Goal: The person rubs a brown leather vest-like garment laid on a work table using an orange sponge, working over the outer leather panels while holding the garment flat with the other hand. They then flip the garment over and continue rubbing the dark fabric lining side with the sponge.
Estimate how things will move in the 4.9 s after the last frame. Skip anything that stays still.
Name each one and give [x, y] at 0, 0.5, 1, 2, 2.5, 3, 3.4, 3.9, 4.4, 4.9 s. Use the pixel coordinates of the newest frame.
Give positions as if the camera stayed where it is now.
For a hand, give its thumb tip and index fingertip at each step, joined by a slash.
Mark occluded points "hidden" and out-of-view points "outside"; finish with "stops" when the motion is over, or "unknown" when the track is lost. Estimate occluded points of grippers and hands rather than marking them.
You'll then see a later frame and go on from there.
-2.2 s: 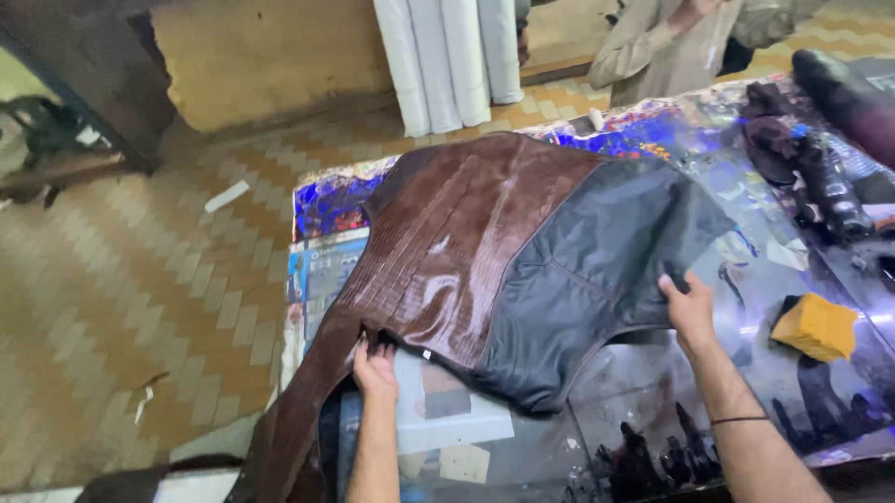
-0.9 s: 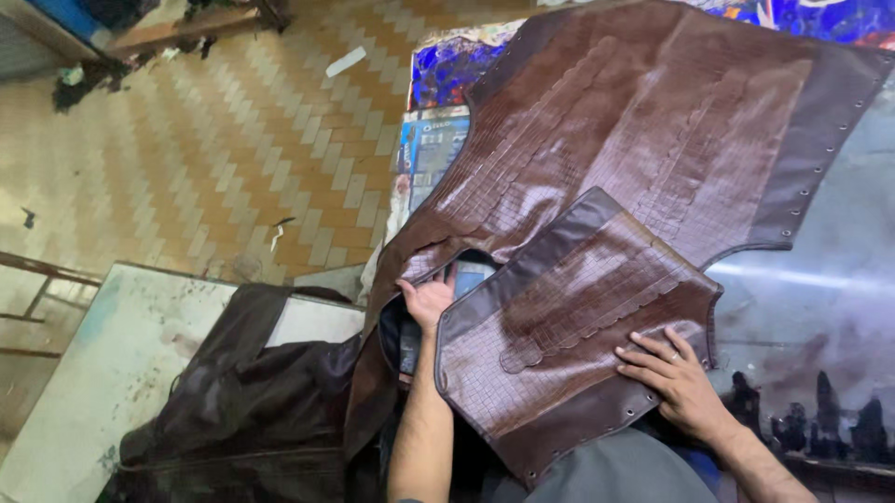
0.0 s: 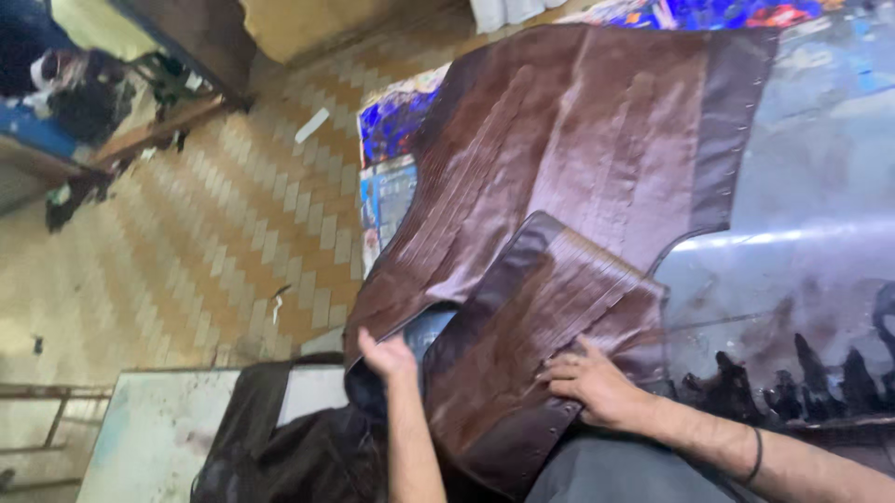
brown leather vest with dark lining: [545, 224] [400, 328] [468, 237] [479, 247] [502, 203] [515, 242] [500, 231] [501, 249] [499, 245] [508, 265]
left hand: [354, 326]/[361, 302] [164, 186]/[178, 171] [635, 90]/[601, 82] [446, 196]/[405, 194] [701, 69]/[670, 14] [574, 159]/[582, 130] [504, 343]/[512, 289] [454, 349]/[462, 322] [399, 384]/[369, 366] [398, 393]/[392, 380]
right hand: [574, 407]/[548, 392] [564, 337]/[547, 324] [706, 344]/[683, 334] [743, 253]/[766, 239] [740, 248]/[764, 231] [755, 261]/[785, 242] [787, 229]/[775, 215] [811, 226]/[818, 196] [642, 265]/[651, 227] [643, 249]/[639, 218]

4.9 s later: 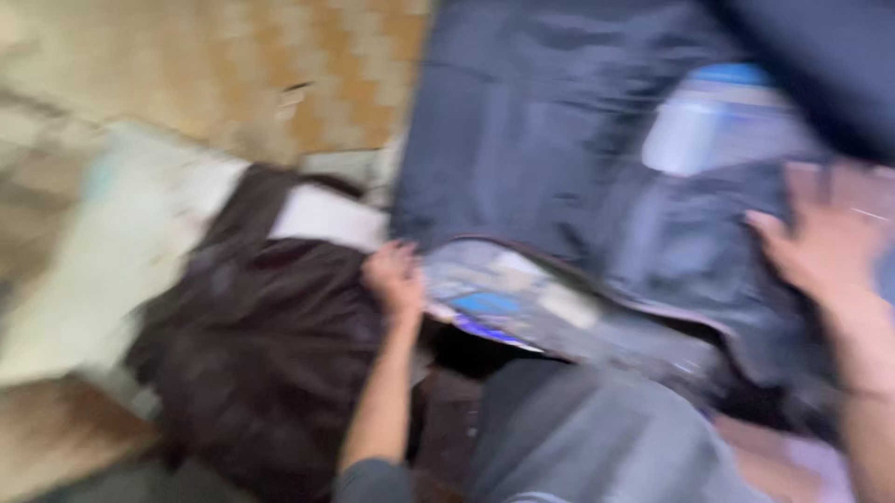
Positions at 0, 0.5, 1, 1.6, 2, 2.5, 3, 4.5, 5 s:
brown leather vest with dark lining: [615, 182] [631, 174] [655, 150] [654, 172] [658, 153] [734, 161] [734, 161] [673, 118] [647, 124]
left hand: [414, 263]/[412, 248] [535, 238]/[558, 227] [655, 248]/[664, 191] [661, 258]/[663, 189] [643, 231]/[657, 189] [546, 204]/[656, 159] [463, 191]/[551, 142] [586, 144]/[600, 101] [563, 229]/[562, 190]
right hand: [765, 214]/[788, 176] outside outside outside outside outside outside outside outside

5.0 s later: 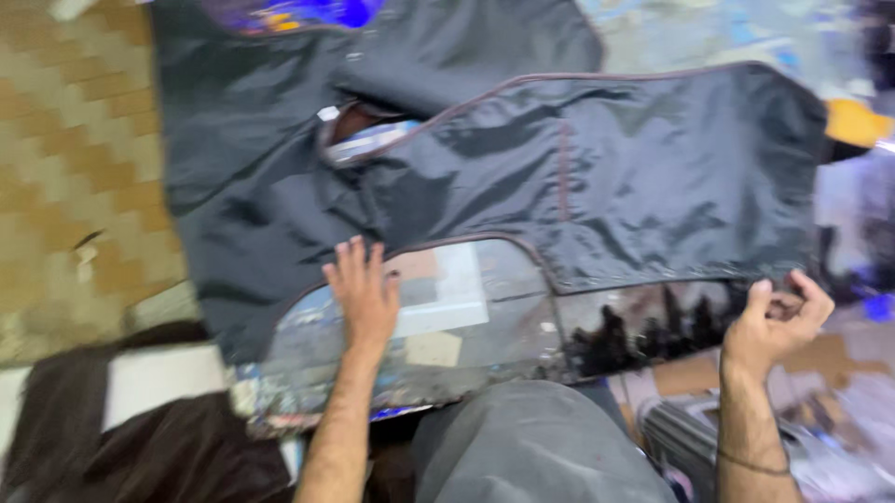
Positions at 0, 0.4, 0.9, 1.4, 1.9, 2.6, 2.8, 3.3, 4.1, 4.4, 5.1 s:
brown leather vest with dark lining: [371, 189] [368, 197] [356, 190] [376, 181] [465, 150] [503, 176] [491, 178] [495, 171] [543, 147] [545, 163] [547, 166]
orange sponge: [856, 123] [856, 123] [856, 123] [856, 123] [856, 123] [856, 123] [856, 123] [856, 123] [856, 123] [881, 180] outside
left hand: [395, 279]/[376, 246] [301, 329]/[263, 303] [267, 343]/[262, 319] [259, 334]/[256, 309] [379, 379]/[377, 347] [520, 194]/[507, 171] [510, 174]/[486, 159] [516, 140]/[497, 129] [592, 189]/[596, 143] [592, 185]/[594, 141] [588, 185]/[590, 139]
right hand: [757, 287]/[784, 281] [755, 208]/[839, 188] [630, 191]/[632, 173] [574, 58]/[600, 46] outside outside [780, 35]/outside [735, 31]/outside [799, 211]/[856, 170] [775, 232]/[819, 157] outside

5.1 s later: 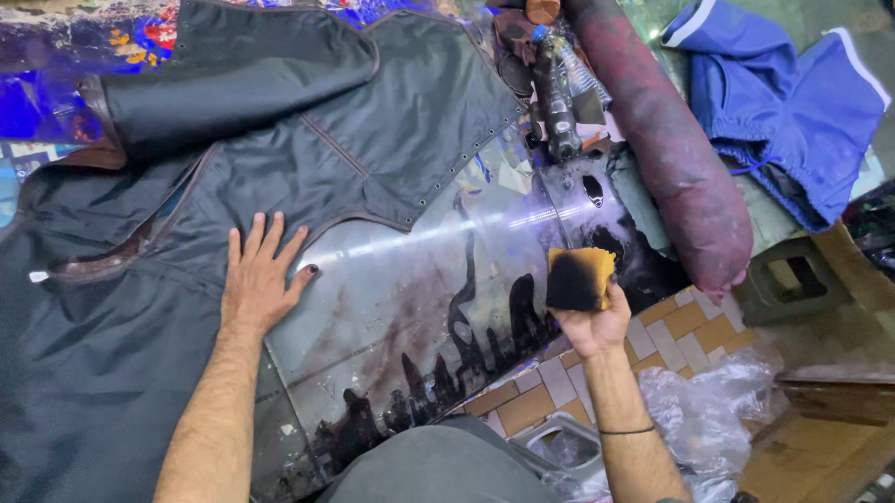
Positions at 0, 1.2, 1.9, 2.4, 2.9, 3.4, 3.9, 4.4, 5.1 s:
brown leather vest with dark lining: [168, 279] [171, 278] [178, 261] [233, 204] [248, 191] [237, 196] [230, 197] [224, 196] [221, 202]
orange sponge: [579, 278] [612, 243] [436, 305] [403, 259] [372, 249] [363, 247] [360, 238] [301, 274] [248, 312]
left hand: [312, 270]/[304, 227] [319, 272]/[314, 229] [369, 239]/[398, 239] [388, 217]/[421, 211] stops
right hand: [611, 280]/[586, 255] [611, 241]/[631, 220] [439, 314]/[469, 293] [391, 272]/[409, 254] [375, 258]/[388, 242] [369, 257]/[384, 242] [338, 264]/[343, 233] [313, 301]/[295, 261] [260, 335]/[242, 300]

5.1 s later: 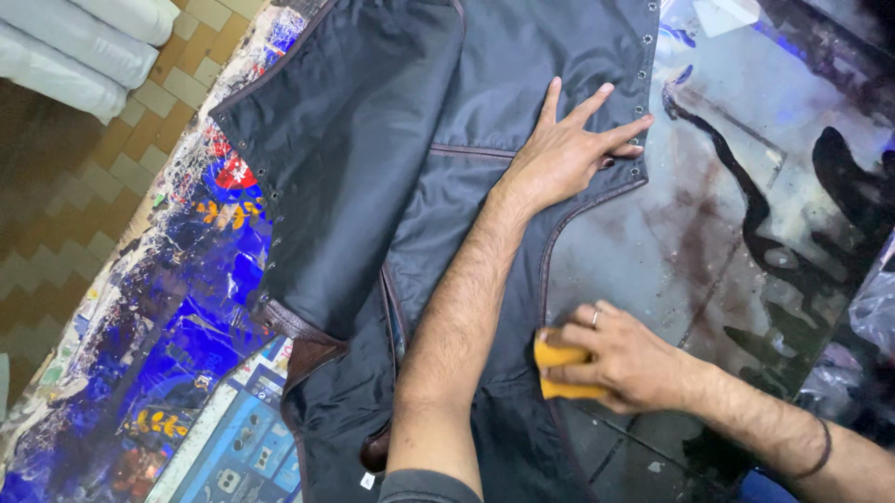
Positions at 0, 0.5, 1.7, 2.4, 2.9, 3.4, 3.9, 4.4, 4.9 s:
brown leather vest with dark lining: [420, 265] [419, 266] [449, 366] [443, 361] [454, 395] [466, 403] [466, 413] [476, 427] [476, 422]
orange sponge: [566, 365] [592, 242] [628, 346] [591, 417] [644, 442] [613, 442] [678, 492] [709, 485] [696, 413]
left hand: [606, 157]/[651, 114] [606, 156]/[653, 110] [554, 380]/[546, 357] [533, 409]/[529, 372] [554, 442]/[547, 418] [596, 498]/[570, 472] [596, 493]/[571, 468] outside outside/[662, 499]
right hand: [583, 374]/[545, 355] [585, 259]/[584, 228] [625, 371]/[618, 342] [619, 427]/[572, 428] [669, 456]/[627, 466] [636, 446]/[602, 455] [713, 482]/outside [741, 476]/outside [713, 428]/[679, 412]

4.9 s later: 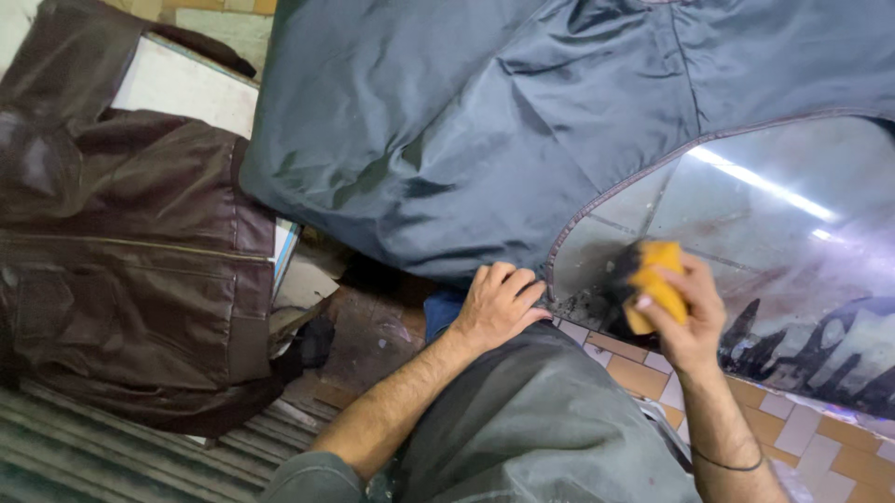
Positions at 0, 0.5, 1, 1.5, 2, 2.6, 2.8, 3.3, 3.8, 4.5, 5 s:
brown leather vest with dark lining: [573, 105] [576, 102] [572, 99] [591, 92] [598, 73] [578, 71] [585, 68] [616, 61] [580, 51] [582, 42] [642, 38]
orange sponge: [652, 286] [648, 293] [594, 250] [700, 242] [648, 245] [669, 176] [708, 167] [768, 233] [714, 191] [769, 156] [790, 278]
left hand: [543, 318]/[542, 285] [509, 292]/[509, 272] [513, 302]/[501, 277] [533, 297]/[524, 279] [462, 173]/[463, 178] [443, 183]/[442, 185] [437, 176]/[432, 178] [592, 198]/[615, 160] [597, 135]/[644, 70] [594, 132]/[639, 54] [758, 152]/[858, 123]
right hand: [637, 304]/[649, 272] [641, 305]/[667, 274] [581, 277]/[577, 250] [684, 246]/[722, 231] [639, 247]/[680, 231] [638, 181]/[673, 156] [659, 166]/[700, 148] [754, 233]/[797, 237] [682, 195]/[739, 192] [716, 158]/[763, 145] [782, 275]/[811, 293]

